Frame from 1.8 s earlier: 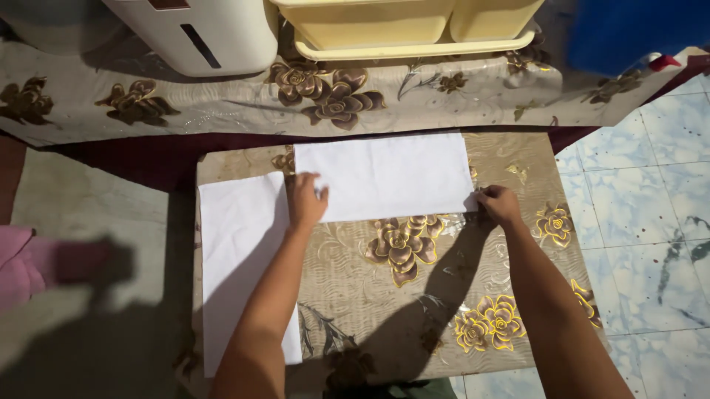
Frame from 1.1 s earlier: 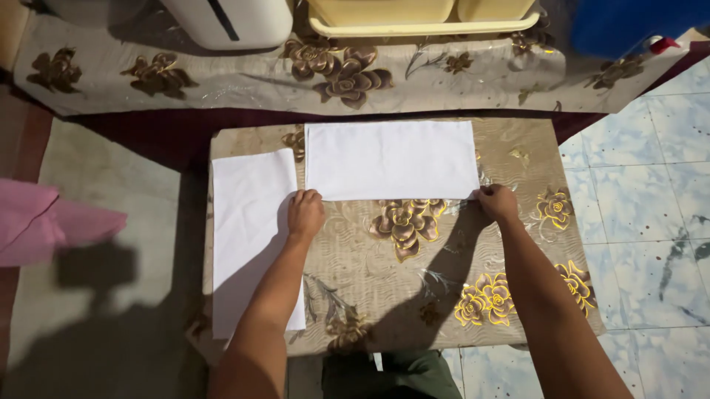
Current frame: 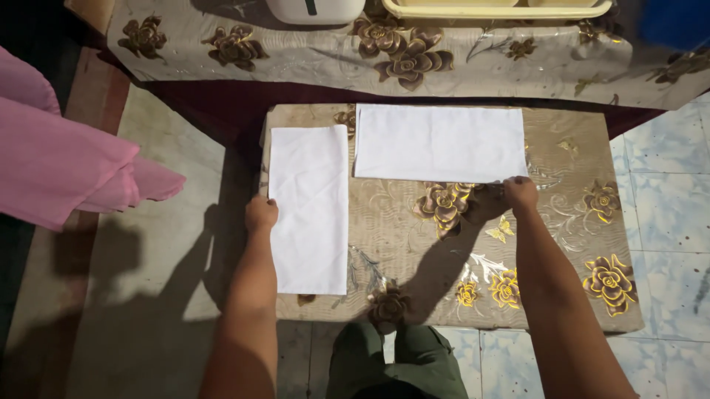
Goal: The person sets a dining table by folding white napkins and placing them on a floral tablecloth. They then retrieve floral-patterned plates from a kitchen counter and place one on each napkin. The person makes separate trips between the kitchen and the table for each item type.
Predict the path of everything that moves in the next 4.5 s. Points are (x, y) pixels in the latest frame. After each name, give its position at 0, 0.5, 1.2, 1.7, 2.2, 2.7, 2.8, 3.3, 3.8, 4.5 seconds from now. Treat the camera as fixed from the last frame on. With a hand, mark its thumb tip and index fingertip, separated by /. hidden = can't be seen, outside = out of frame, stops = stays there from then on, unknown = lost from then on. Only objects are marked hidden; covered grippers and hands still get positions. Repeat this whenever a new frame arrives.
left hand: (271, 199)/(269, 201) (266, 232)/(264, 236) (264, 273)/(264, 272) (267, 273)/(265, 272) (336, 238)/(320, 218) (651, 321)/(641, 276) outside outside outside outside
right hand: (504, 177)/(508, 176) (387, 243)/(390, 240) (338, 279)/(346, 278) (342, 281)/(349, 282) (437, 276)/(449, 254) outside outside outside outside outside

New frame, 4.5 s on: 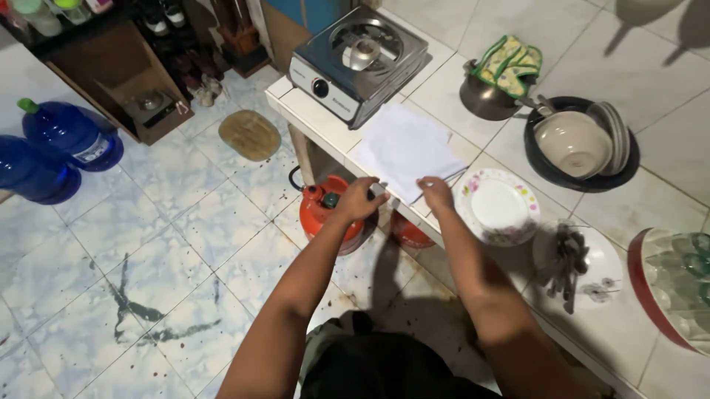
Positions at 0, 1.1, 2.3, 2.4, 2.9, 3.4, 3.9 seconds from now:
white folded napkin: (407, 153) (261, 221) outside outside outside outside hidden
left hand: (388, 194)/(380, 178) (228, 237)/(220, 241) outside outside outside outside outside
right hand: (418, 179)/(423, 177) (279, 179)/(272, 174) outside outside unknown

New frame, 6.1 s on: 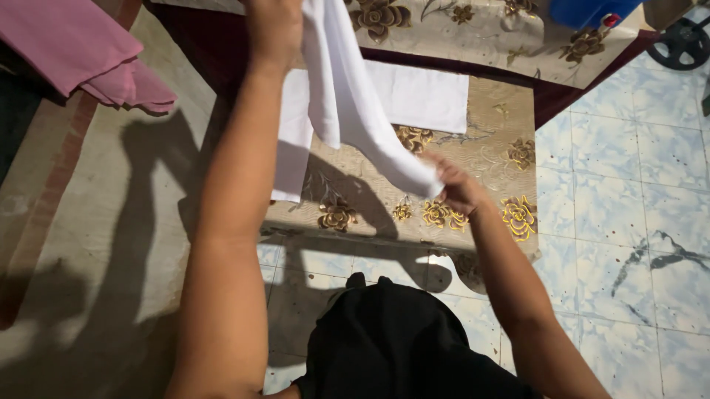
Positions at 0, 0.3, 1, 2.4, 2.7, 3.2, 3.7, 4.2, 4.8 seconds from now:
white folded napkin: (361, 100) (374, 108) (424, 84) (556, 168) (514, 170) (511, 161) (510, 160) (510, 163) (510, 171)
right hand: (438, 171)/(426, 152) (489, 143)/(490, 119) (560, 86)/(566, 78) (608, 95)/(605, 79) (507, 114)/(504, 99) (490, 110)/(486, 92) (522, 130)/(534, 116) (532, 177)/(540, 177) (522, 229)/(529, 232)

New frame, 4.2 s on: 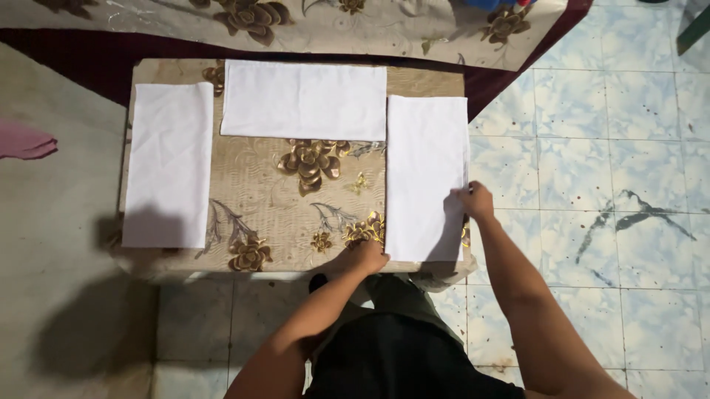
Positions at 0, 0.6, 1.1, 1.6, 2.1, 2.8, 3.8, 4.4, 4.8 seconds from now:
white folded napkin: (426, 178) (423, 185) (424, 188) (422, 191) (417, 191) (415, 191) (415, 195) (418, 190) (421, 186)
left hand: (388, 255)/(382, 256) (382, 260)/(374, 259) (386, 265)/(376, 266) (388, 213)/(381, 215) (378, 206)/(374, 207) (378, 205)/(372, 210) (381, 257)/(371, 260) (383, 265)/(378, 263) (377, 268)/(367, 271)
right hand: (453, 190)/(465, 185) (440, 255)/(450, 254) (454, 246)/(465, 247) (462, 226)/(469, 226) (449, 153)/(459, 143) (446, 156)/(447, 140) (445, 235)/(461, 228) (450, 250)/(458, 254) (450, 258)/(464, 267)

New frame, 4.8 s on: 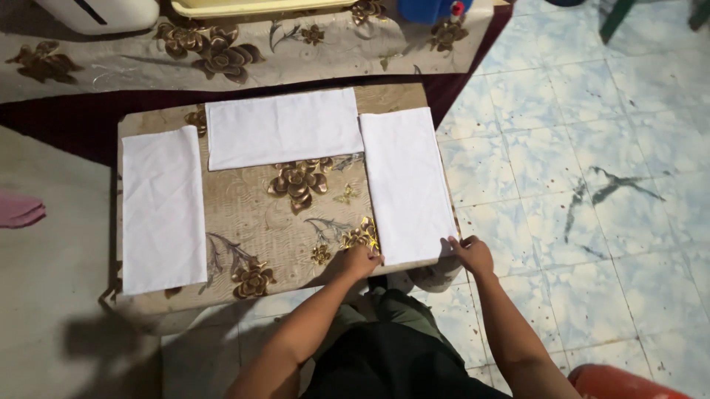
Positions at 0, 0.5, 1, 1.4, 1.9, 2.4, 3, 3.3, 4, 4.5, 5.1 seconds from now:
left hand: (383, 257)/(375, 263) (452, 281)/(447, 268) outside outside outside outside outside outside outside outside (663, 351)/(677, 348)
right hand: (447, 237)/(462, 245) (490, 330)/(504, 329) outside outside outside outside outside outside outside outside outside

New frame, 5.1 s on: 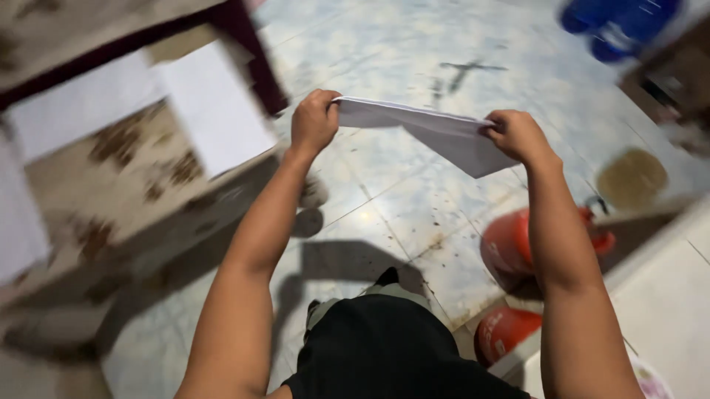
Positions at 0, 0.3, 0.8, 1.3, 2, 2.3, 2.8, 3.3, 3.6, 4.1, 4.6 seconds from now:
white folded napkin: (422, 129) (291, 159) (132, 231) (81, 188) (56, 144) (59, 139) (133, 181) (132, 184) stops
left hand: (334, 104)/(342, 97) (184, 167)/(183, 159) outside outside outside outside (66, 242)/(69, 235) (66, 254)/(71, 253) stops
right hand: (485, 132)/(484, 124) (372, 131)/(367, 120) (197, 153)/(193, 152) (142, 109)/(142, 102) (128, 76)/(121, 72) (149, 103)/(145, 101) (204, 164)/(209, 160) (207, 170)/(215, 163) (206, 171)/(216, 168) (206, 178)/(214, 173) (195, 185)/(203, 174)

